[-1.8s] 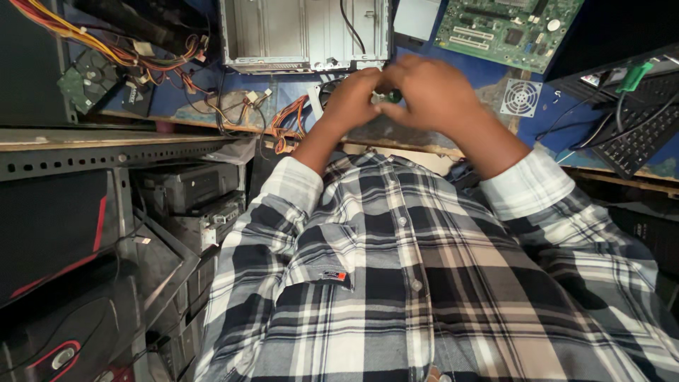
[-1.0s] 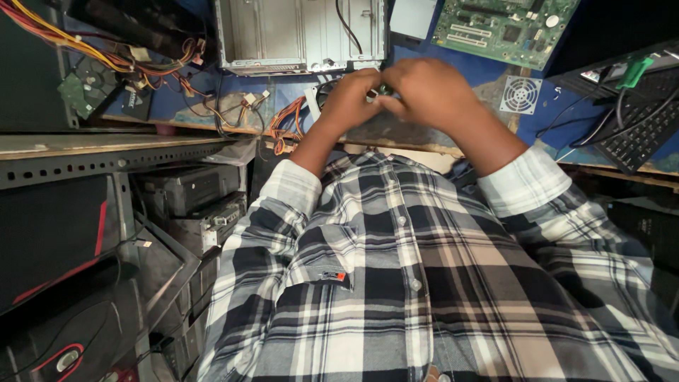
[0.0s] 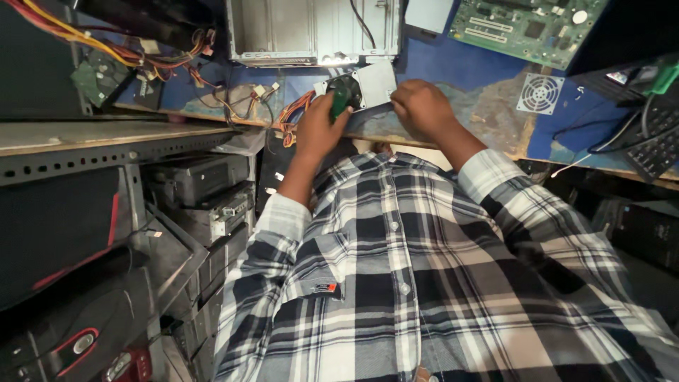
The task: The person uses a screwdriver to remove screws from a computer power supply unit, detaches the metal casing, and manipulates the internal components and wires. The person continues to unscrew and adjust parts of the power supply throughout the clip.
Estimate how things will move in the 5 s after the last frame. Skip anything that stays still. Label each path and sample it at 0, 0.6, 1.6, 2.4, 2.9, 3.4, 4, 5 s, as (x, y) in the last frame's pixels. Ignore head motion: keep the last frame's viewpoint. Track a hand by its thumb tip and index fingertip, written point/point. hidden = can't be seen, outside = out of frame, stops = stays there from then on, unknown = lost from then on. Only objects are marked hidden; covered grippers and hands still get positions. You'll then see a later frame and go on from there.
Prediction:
green-handled screwdriver: (339, 101) (338, 97) (349, 111) (339, 112) (318, 118) (294, 116) (326, 109) (337, 152)
power supply unit with colored wires: (356, 90) (361, 95) (355, 120) (349, 116) (347, 116) (353, 116) (365, 111) (362, 100)
gray metal power supply cover: (372, 84) (376, 89) (370, 117) (364, 115) (362, 113) (372, 113) (386, 108) (389, 131)
black cooling fan: (345, 91) (350, 98) hidden hidden (334, 117) (340, 117) (353, 112) (345, 98)
left hand: (350, 109)/(338, 92) (337, 107)/(335, 78) (359, 119)/(352, 100) (349, 118)/(346, 98) (334, 118)/(331, 112) (305, 114)/(296, 107) (340, 107)/(334, 112) (354, 155)/(354, 151)
right hand: (396, 105)/(396, 101) (395, 111)/(400, 92) (384, 116)/(391, 118) (397, 118)/(399, 115) outside (642, 67)/(656, 55) (388, 117)/(394, 93) (425, 134)/(427, 135)

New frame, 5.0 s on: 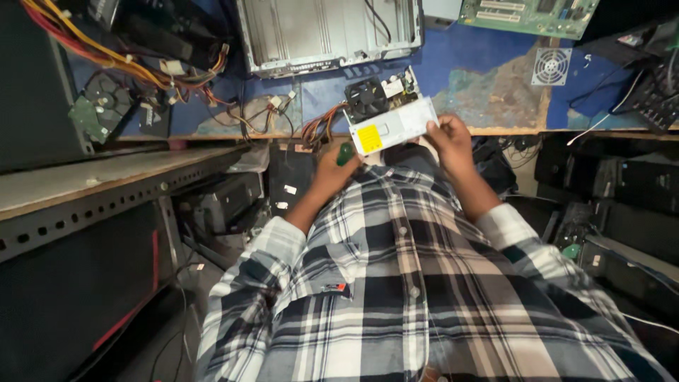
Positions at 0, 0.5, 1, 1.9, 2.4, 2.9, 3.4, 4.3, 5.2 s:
green-handled screwdriver: (345, 155) (340, 124) (337, 110) (383, 170) (334, 108) (344, 99) (318, 126) (304, 168) (297, 172)
gray metal power supply cover: (394, 126) (427, 135) (444, 125) (431, 116) (481, 68) stops
black cooling fan: (366, 100) (366, 100) (366, 100) (366, 100) (361, 102) (360, 101) (334, 111) (323, 140) (321, 147)
left hand: (363, 155)/(361, 152) (363, 125)/(365, 124) (363, 111)/(372, 116) (385, 160)/(403, 151) (353, 131)/(331, 94) (355, 126)/(342, 87) (336, 134)/(313, 101) (328, 167)/(297, 149) (330, 176)/(297, 153)
right hand: (431, 124)/(432, 124) (469, 115)/(460, 119) (490, 103)/(478, 106) (458, 109)/(440, 105) (489, 66)/(500, 61) (479, 94)/(476, 90) (418, 134)/(417, 129) (386, 166)/(380, 151) (369, 163)/(374, 157)

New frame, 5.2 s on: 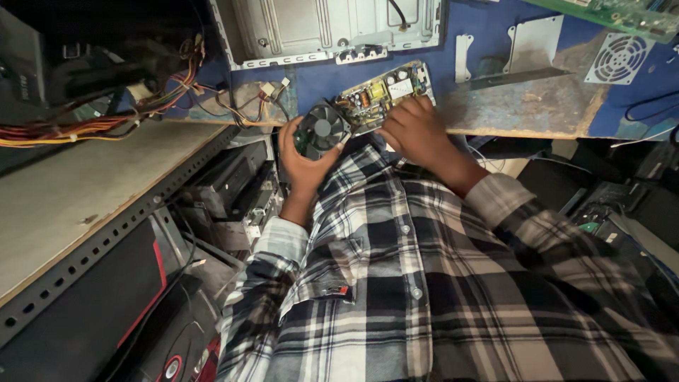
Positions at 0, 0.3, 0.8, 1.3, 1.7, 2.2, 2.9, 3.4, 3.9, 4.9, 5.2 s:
green-handled screwdriver: (302, 140) (304, 144) (319, 121) (324, 109) (325, 102) (323, 97) (309, 108) (315, 106) (342, 116) (344, 89) (325, 127)
power supply unit with colored wires: (386, 94) (387, 95) (393, 86) (394, 80) (396, 78) (397, 76) (389, 106) stops
black cooling fan: (323, 128) (323, 139) (344, 109) (344, 98) (347, 93) (344, 89) (328, 113) (338, 133) (376, 148) (527, 21) (521, 14)
left hand: (338, 144)/(302, 120) (341, 154)/(304, 128) (356, 126)/(324, 105) (360, 112)/(325, 89) (364, 106)/(333, 85) (360, 102)/(330, 83) (344, 115)/(320, 82) (351, 122)/(333, 83) (379, 138)/(363, 90) (371, 82)/(349, 69) (340, 120)/(330, 112)
right hand: (380, 133)/(387, 127) (371, 138)/(375, 122) (366, 129)/(374, 122) (369, 107)/(378, 106) (374, 100)/(383, 98) (380, 87)/(379, 92) (415, 133)/(405, 119) (431, 145)/(432, 137) (443, 151)/(444, 134) (533, 2)/(532, 7) outside

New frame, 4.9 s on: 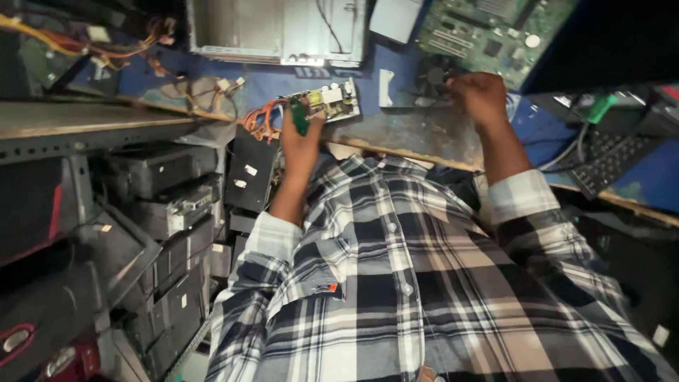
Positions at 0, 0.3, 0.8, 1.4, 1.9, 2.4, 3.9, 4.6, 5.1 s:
green-handled screwdriver: (298, 117) (278, 152) (300, 122) (322, 123) (319, 130) (281, 135) (418, 115) (433, 137) (454, 170)
power supply unit with colored wires: (323, 104) (323, 104) (327, 106) (342, 111) (357, 126) (350, 130) (323, 137) (350, 126) (347, 147)
left hand: (322, 113)/(305, 102) (292, 147)/(286, 140) (316, 123)/(302, 120) (325, 130)/(317, 128) (330, 131)/(324, 117) (289, 145)/(287, 126) (283, 140)/(284, 142) (265, 139)/(271, 73) (244, 173)/(244, 124)
right hand: (450, 80)/(450, 85) (442, 75)/(452, 81) (445, 84)/(449, 82) (380, 117)/(399, 120) (389, 140)/(403, 147) (405, 158)/(408, 159) (391, 151)/(397, 134) (378, 159)/(392, 107) (375, 198)/(414, 99)

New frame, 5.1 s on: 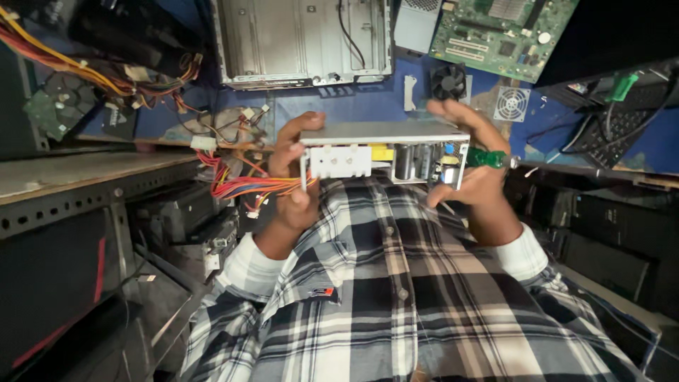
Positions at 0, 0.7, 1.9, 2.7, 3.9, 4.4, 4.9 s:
green-handled screwdriver: (505, 161) (510, 233) (508, 127) (516, 94) (504, 100) (455, 71) (463, 95)
power supply unit with colored wires: (384, 157) (370, 189) (370, 150) (388, 138) (389, 140) (395, 137) (366, 138)
left hand: (299, 195)/(298, 145) (289, 248)/(291, 188) (275, 189)/(284, 101) (289, 162)/(301, 89) (315, 148)/(308, 91) (327, 124)/(333, 115) (296, 112)/(335, 116)
right hand: (430, 201)/(450, 102) (412, 239)/(436, 153) (428, 183)/(424, 130) (453, 149)/(437, 122) (454, 142)/(437, 131) (470, 106)/(432, 139) (454, 122)/(429, 128)

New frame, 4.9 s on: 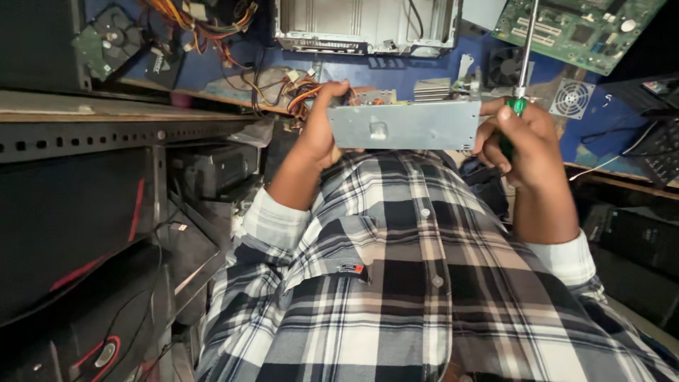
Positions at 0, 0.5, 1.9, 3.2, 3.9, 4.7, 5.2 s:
green-handled screwdriver: (523, 81) (536, 87) (561, 173) (536, 112) (553, 88) (571, 100) (579, 103)
power supply unit with colored wires: (405, 120) (393, 120) (418, 142) (465, 154) (491, 152) stops
left hand: (340, 81)/(377, 92) (336, 88)/(369, 102) (376, 85)/(438, 95) (429, 155)/(411, 91) (477, 158)/(452, 89) (465, 163)/(440, 90) (453, 166)/(432, 92)
right hand: (509, 109)/(477, 114) (494, 142)/(473, 124) (531, 206)/(497, 151) (538, 176)/(504, 143) (558, 149)/(499, 123) (562, 172)/(507, 114) (559, 183)/(518, 101)

